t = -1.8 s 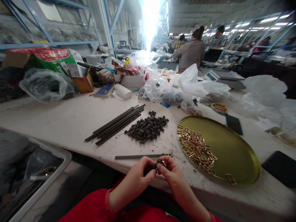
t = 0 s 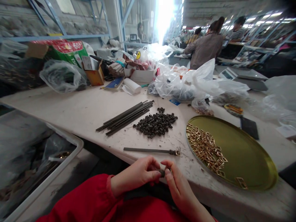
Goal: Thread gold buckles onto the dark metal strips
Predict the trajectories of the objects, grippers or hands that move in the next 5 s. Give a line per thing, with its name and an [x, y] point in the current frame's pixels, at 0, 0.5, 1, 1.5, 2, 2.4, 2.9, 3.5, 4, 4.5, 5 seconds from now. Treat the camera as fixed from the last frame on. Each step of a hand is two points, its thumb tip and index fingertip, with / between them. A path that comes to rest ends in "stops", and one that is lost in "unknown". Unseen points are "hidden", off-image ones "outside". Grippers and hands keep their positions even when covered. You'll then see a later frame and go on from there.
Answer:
dark strip with gold buckle: [160, 173] [147, 150] [149, 148] stops
dark flat strip: hidden hidden [129, 115] [138, 132] [142, 144] [142, 147] [141, 153] [148, 148] [148, 156] [149, 155] [147, 158]
small dark keeper loop: hidden hidden hidden hidden hidden [168, 130] [169, 132] [166, 135] [166, 142] [166, 145] [165, 148]
left hand: [163, 176]/[162, 171] [156, 144]/[155, 147] [137, 112]/[136, 113] [143, 129]/[145, 128] [148, 142]/[151, 141] [147, 146]/[151, 143] [145, 154]/[152, 152] [151, 147]/[155, 146] [152, 154]/[157, 156] [151, 153]/[156, 155] [148, 158]/[158, 157]
right hand: [165, 171]/[160, 165] [167, 147]/[165, 144] [166, 148]/[166, 143] [174, 128]/[171, 126] [170, 127]/[168, 127] [170, 130]/[169, 130] [169, 133]/[170, 133] [167, 134]/[167, 139] [166, 140]/[167, 145] [166, 144]/[167, 148] [165, 147]/[165, 151]

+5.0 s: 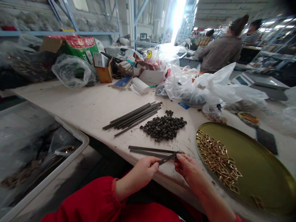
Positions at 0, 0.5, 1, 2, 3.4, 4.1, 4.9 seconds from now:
dark flat strip: [156, 165] [153, 179] [154, 164] [154, 171] [175, 174] [171, 153] [160, 159]
gold buckle: hidden hidden hidden hidden [208, 148] [184, 155] [170, 156]
left hand: [159, 165]/[168, 164] [161, 174]/[168, 173] [161, 162]/[163, 167] [156, 172]/[157, 179] [183, 175]/[177, 179] [181, 153]/[179, 159] [168, 158]/[168, 161]
right hand: [176, 155]/[176, 158] [174, 156]/[175, 162] [175, 158]/[175, 160] [177, 157]/[175, 157] [211, 154]/[210, 151] [189, 154]/[186, 156] [176, 158]/[173, 153]

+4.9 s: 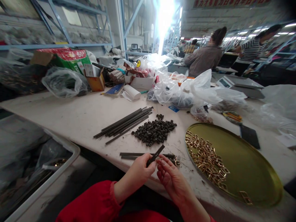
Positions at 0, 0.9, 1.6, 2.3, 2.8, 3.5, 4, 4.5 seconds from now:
dark flat strip: [148, 163] [146, 164] [147, 168] [145, 172] [144, 174] [149, 172] [147, 181] [149, 180]
gold buckle: [158, 160] [157, 167] [156, 168] [166, 166] [157, 170] [159, 171] [158, 181] [158, 178]
left hand: [156, 162]/[156, 165] [157, 162]/[156, 169] [156, 168]/[157, 173] [150, 173]/[153, 177] [153, 172]/[155, 177] [157, 170]/[154, 174] [157, 181]/[156, 185] [156, 180]/[156, 183]
right hand: [162, 161]/[161, 156] [161, 170]/[162, 158] [155, 170]/[156, 166] [167, 167]/[167, 161] [159, 170]/[159, 168] [165, 173]/[157, 166] [162, 185]/[161, 187] [162, 180]/[162, 185]

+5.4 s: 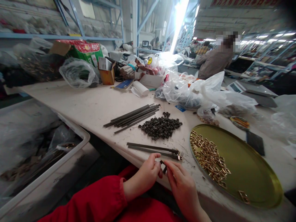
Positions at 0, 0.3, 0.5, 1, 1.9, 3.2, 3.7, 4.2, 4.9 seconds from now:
dark flat strip: [155, 166] [155, 165] [155, 163] [156, 156] [155, 145] [158, 160] [161, 160] [163, 164] [160, 173]
gold buckle: [164, 169] [165, 168] [165, 166] [167, 154] hidden [166, 157] [172, 156] [171, 163] [170, 173]
small dark keeper loop: hidden hidden hidden hidden [168, 140] [164, 162] hidden hidden hidden
left hand: [160, 162]/[162, 157] [163, 166]/[164, 152] [162, 164]/[162, 149] [165, 157]/[168, 153] [161, 140]/[160, 145] [164, 156]/[162, 144] [166, 160]/[166, 164] [164, 166]/[164, 169] [160, 175]/[161, 178]
right hand: [169, 169]/[163, 162] [168, 163]/[166, 156] [168, 160]/[166, 153] [163, 152]/[163, 146] [169, 138]/[169, 143] [168, 156]/[161, 152] [171, 155]/[169, 153] [176, 159]/[167, 158] [164, 173]/[164, 174]

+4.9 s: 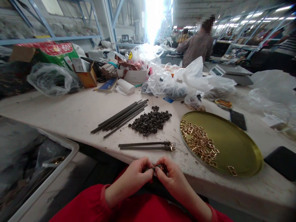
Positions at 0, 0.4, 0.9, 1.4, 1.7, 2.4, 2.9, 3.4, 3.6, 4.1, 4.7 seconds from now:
dark flat strip: [153, 170] [152, 170] [158, 173] [148, 144] [143, 143] hidden hidden hidden hidden hidden hidden
dark flat strip: [125, 123] [125, 123] [125, 123] [125, 123] [125, 123] [143, 145] [143, 151] [142, 151] [141, 152] [148, 152] [152, 150]
small dark keeper loop: hidden hidden hidden hidden hidden hidden hidden [161, 121] [165, 126] [162, 142] [160, 147]
left hand: [151, 173]/[153, 175] [153, 172]/[155, 169] [161, 171]/[159, 172] [155, 144]/[155, 147] [138, 122]/[138, 125] [142, 143]/[147, 143] [147, 147]/[151, 144] [146, 145]/[150, 141] [146, 146]/[150, 144] [153, 150]/[154, 156] [157, 147]/[157, 151]
right hand: [156, 169]/[156, 170] [159, 165]/[160, 168] [161, 170]/[159, 171] [165, 144]/[163, 143] [163, 144]/[162, 138] [167, 141]/[167, 136] [163, 126]/[160, 123] [162, 123]/[161, 123] [165, 123]/[164, 126] [163, 140]/[164, 142] [162, 148]/[160, 147]

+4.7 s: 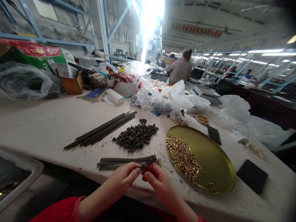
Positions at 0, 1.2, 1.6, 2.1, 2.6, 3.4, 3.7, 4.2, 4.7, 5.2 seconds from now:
dark flat strip: [136, 171] [129, 174] [128, 176] [131, 173] [130, 169] [132, 172] [132, 172] [131, 172] [134, 173] [131, 171]
gold buckle: hidden [141, 176] [137, 177] [140, 170] [141, 170] [141, 169] [139, 170] [141, 169] [142, 169] [142, 171]
left hand: [141, 170]/[141, 173] [141, 175]/[138, 181] [137, 180]/[139, 182] [137, 174]/[138, 176] [141, 169]/[139, 171] [141, 169]/[138, 174] [138, 171]/[138, 174] [138, 169]/[138, 174] [139, 171]/[140, 175] [139, 168]/[138, 171]
right hand: [147, 170]/[145, 168] [141, 172]/[141, 171] [137, 174]/[137, 174] [138, 171]/[140, 172] [143, 169]/[144, 172] [143, 171]/[141, 176] [140, 171]/[139, 171] [143, 170]/[141, 167] [145, 171]/[141, 170] [142, 170]/[144, 166]

